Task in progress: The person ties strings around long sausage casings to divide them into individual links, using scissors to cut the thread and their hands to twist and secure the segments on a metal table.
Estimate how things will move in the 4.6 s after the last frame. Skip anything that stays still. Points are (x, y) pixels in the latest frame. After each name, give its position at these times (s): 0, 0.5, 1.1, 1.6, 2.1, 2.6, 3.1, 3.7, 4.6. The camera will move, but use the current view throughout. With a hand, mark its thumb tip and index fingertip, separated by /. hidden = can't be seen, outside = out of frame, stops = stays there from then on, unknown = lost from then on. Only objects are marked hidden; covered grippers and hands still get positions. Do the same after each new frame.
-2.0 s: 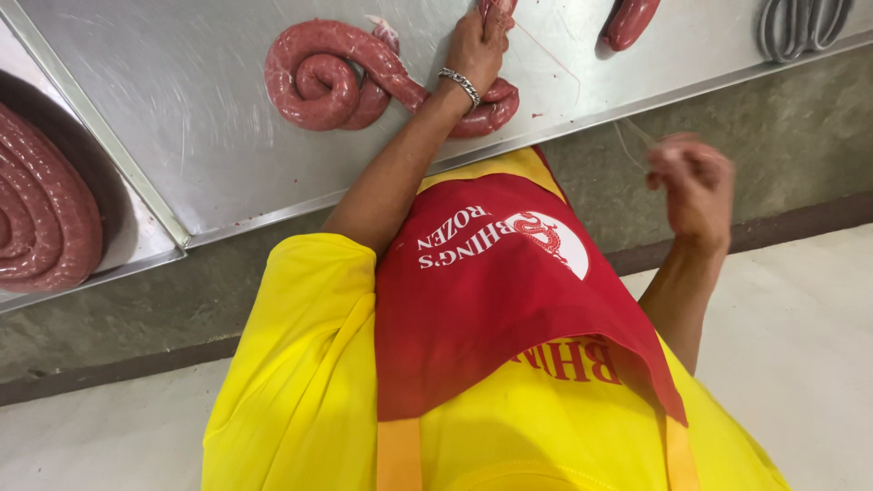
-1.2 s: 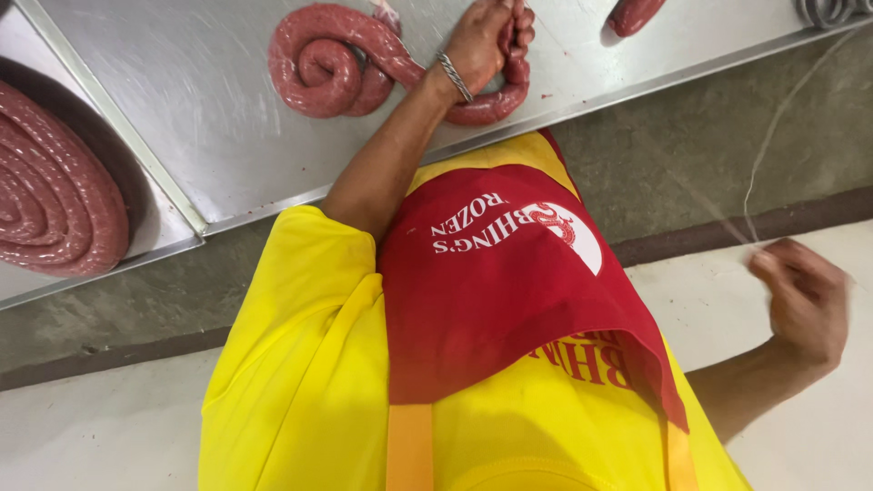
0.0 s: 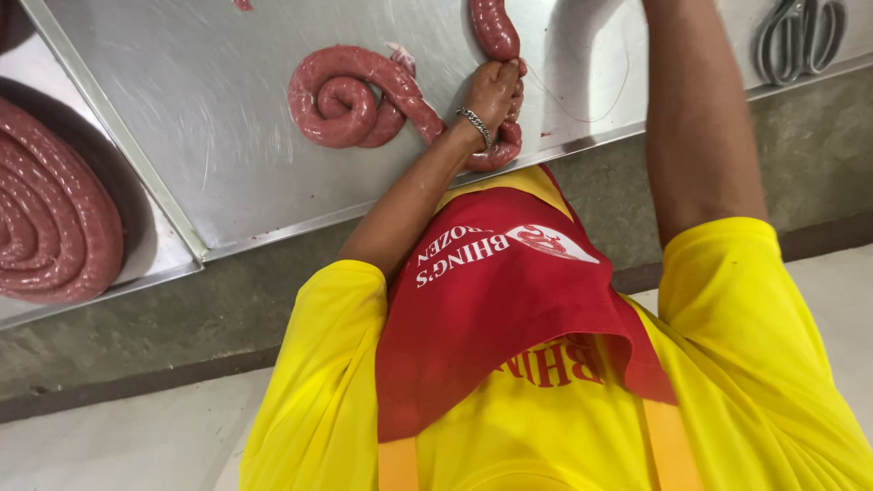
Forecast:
long pink sausage: (428, 123) (435, 117) (428, 120) (418, 115) (418, 105) (407, 121) (423, 111) (427, 94) (415, 113)
thin white string: (607, 112) (598, 106) (746, 140) (742, 162) (737, 186) (648, 128) (618, 107) (581, 80) hidden
left hand: (518, 68)/(523, 81) (516, 72)/(520, 90) (495, 66)/(500, 77) (485, 69)/(495, 79) (493, 61)/(502, 68) (480, 67)/(491, 79) (494, 67)/(502, 84) (498, 62)/(502, 74) (495, 79)/(499, 99)
right hand: (611, 66)/(633, 16) (535, 66)/(486, 33) (809, 155)/(797, 149) (525, 121)/(535, 84) (683, 203)/(681, 202) (709, 158)/(697, 156) outside (707, 164)/(705, 149) (555, 32)/outside

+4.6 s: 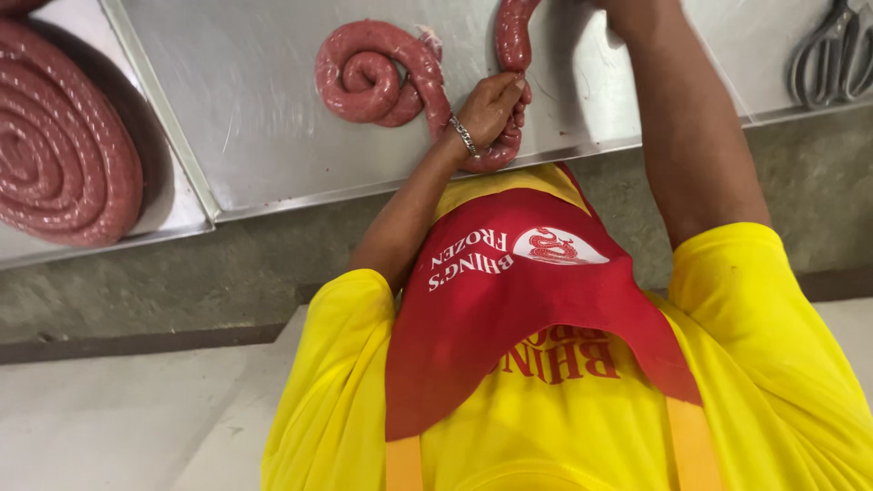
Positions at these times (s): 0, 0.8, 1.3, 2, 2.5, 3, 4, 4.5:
long pink sausage: (438, 115) (450, 107) (448, 116) (453, 105) (439, 114) (425, 105) (429, 124) (438, 110)
thin white string: hidden (796, 181) (719, 231) (744, 138) (739, 195) (741, 252) (536, 140) hidden
gray-handled scissors: (836, 41) (836, 41) (836, 41) (836, 41) (836, 41) (836, 41) (853, 94) (620, 134)
left hand: (520, 88)/(523, 108) (532, 86)/(540, 84) (530, 100)/(541, 100) (514, 70)/(537, 96) (523, 70)/(527, 86) (510, 33)/(511, 52) (500, 95)/(508, 96) (497, 84)/(507, 85)
right hand: (585, 46)/outside (688, 237)/(685, 237) (741, 233)/(732, 236) (570, 78)/(568, 39) (689, 227)/(681, 213) (704, 262)/(707, 276) (784, 105)/(808, 81) (599, 156)/(647, 116)

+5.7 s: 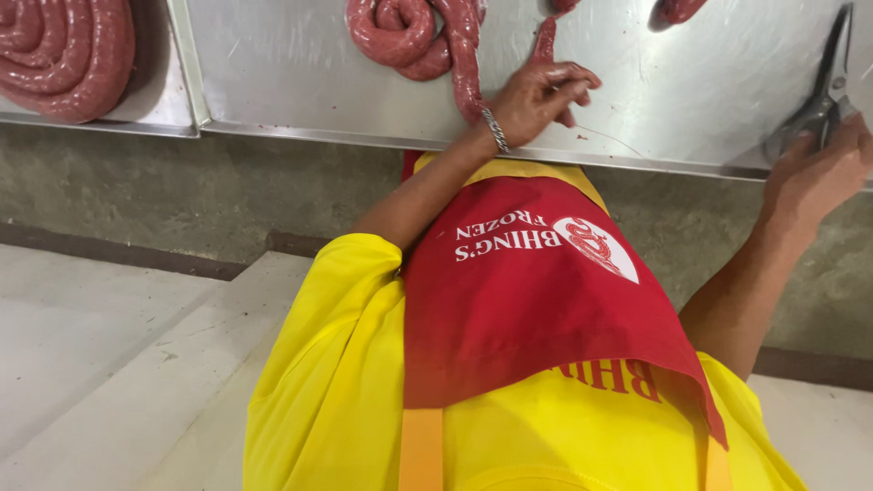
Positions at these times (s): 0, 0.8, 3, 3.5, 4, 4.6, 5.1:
long pink sausage: (468, 95) (492, 92) (550, 87) (541, 87) (519, 84) (502, 70) (524, 140)
thin white string: (607, 138) (624, 85) hidden (721, 159) stops
gray-handled scissors: (832, 98) outside stops
left hand: (587, 84)/(598, 83) (615, 89)/(627, 92) (502, 48)/(460, 3) (458, 25)/outside (476, 54)/(470, 1) (394, 13)/outside (498, 151)/(506, 136)
right hand: (787, 144)/(809, 132) (627, 105)/(615, 68) unknown

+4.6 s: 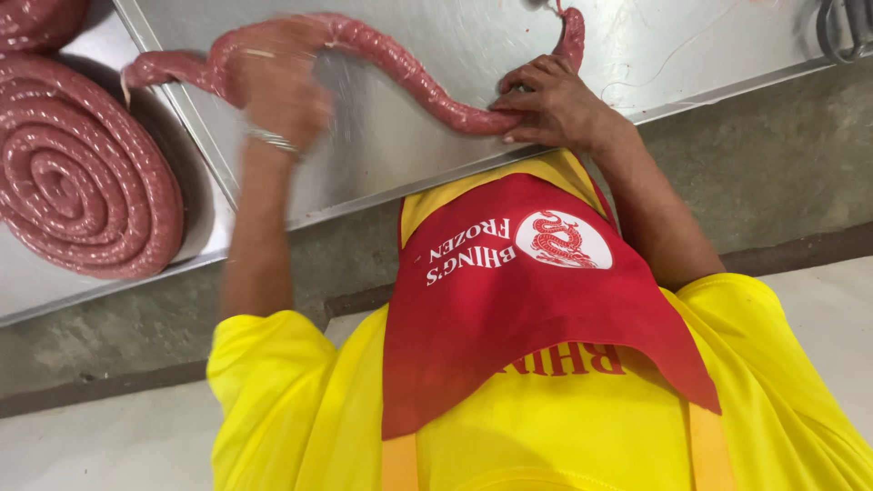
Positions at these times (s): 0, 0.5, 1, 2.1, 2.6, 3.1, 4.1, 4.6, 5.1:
long pink sausage: (423, 87) (475, 137) (467, 126) (516, 78) (492, 102) (486, 88) (420, 38) (424, 40) (426, 22)
left hand: (311, 86)/(321, 38) (457, 157)/(459, 140) (469, 141)/(456, 117) (449, 143)/(437, 131) (453, 157)/(421, 151) (474, 129)/(446, 78) (419, 67)/(444, 83) (419, 66)/(452, 74) (431, 44)/(455, 66)
right hand: (520, 129)/(499, 108) (522, 25)/(526, 19) (471, 115)/(487, 106) (454, 124)/(457, 113) outside unknown

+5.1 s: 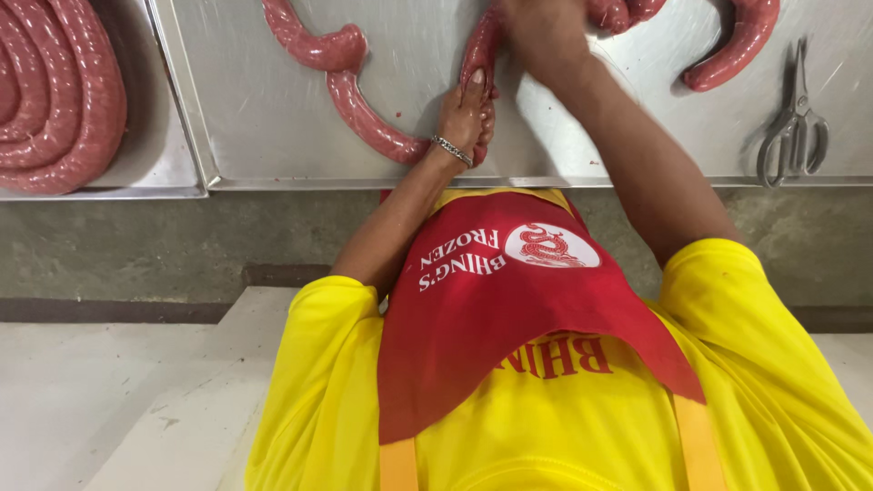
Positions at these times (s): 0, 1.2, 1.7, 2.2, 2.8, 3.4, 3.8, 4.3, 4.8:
long pink sausage: (479, 55) (428, 92) (430, 74) (412, 80) (438, 65) (430, 52) (431, 51) (421, 42) (431, 52)
thin white string: (575, 89) (575, 89) (575, 89) (575, 89) (573, 96) (581, 118) (531, 84) (534, 101) (659, 148)
left hand: (477, 77)/(491, 103) (431, 23)/(449, 46) (416, 33)/(439, 48) (408, 17)/(413, 42) (429, 45)/(452, 65) (427, 60)/(451, 57) (423, 73)/(444, 78) (413, 76)/(432, 78) (426, 77)/(438, 109)

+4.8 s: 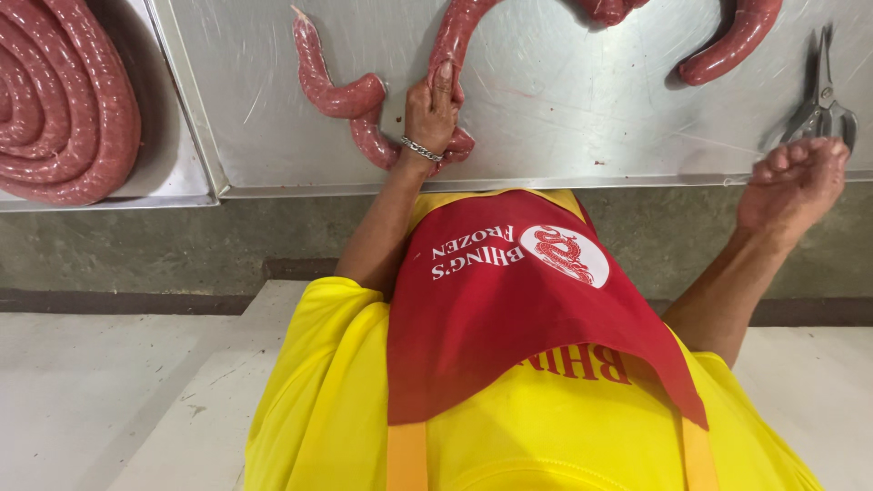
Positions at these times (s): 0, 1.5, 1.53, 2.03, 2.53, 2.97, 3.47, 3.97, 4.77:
long pink sausage: (452, 41) (465, 11) (463, 15) (459, 13) (493, 25) (484, 22) (497, 30) (502, 43) (495, 40)
thin white string: (689, 140) (711, 254) (765, 242) (553, 114) (680, 3) hidden hidden hidden (561, 96)
left hand: (446, 66)/(457, 99) (455, 84)/(455, 97) (456, 83)/(455, 96) (455, 77)/(471, 81) (488, 80)/(497, 94) (487, 74)/(496, 88) (502, 75)/(506, 88) (506, 71)/(512, 87) (497, 76)/(500, 90)
right hand: (815, 139)/(799, 152) (718, 268)/(725, 290) (721, 264)/(732, 292) (658, 133)/(717, 108) outside outside unknown

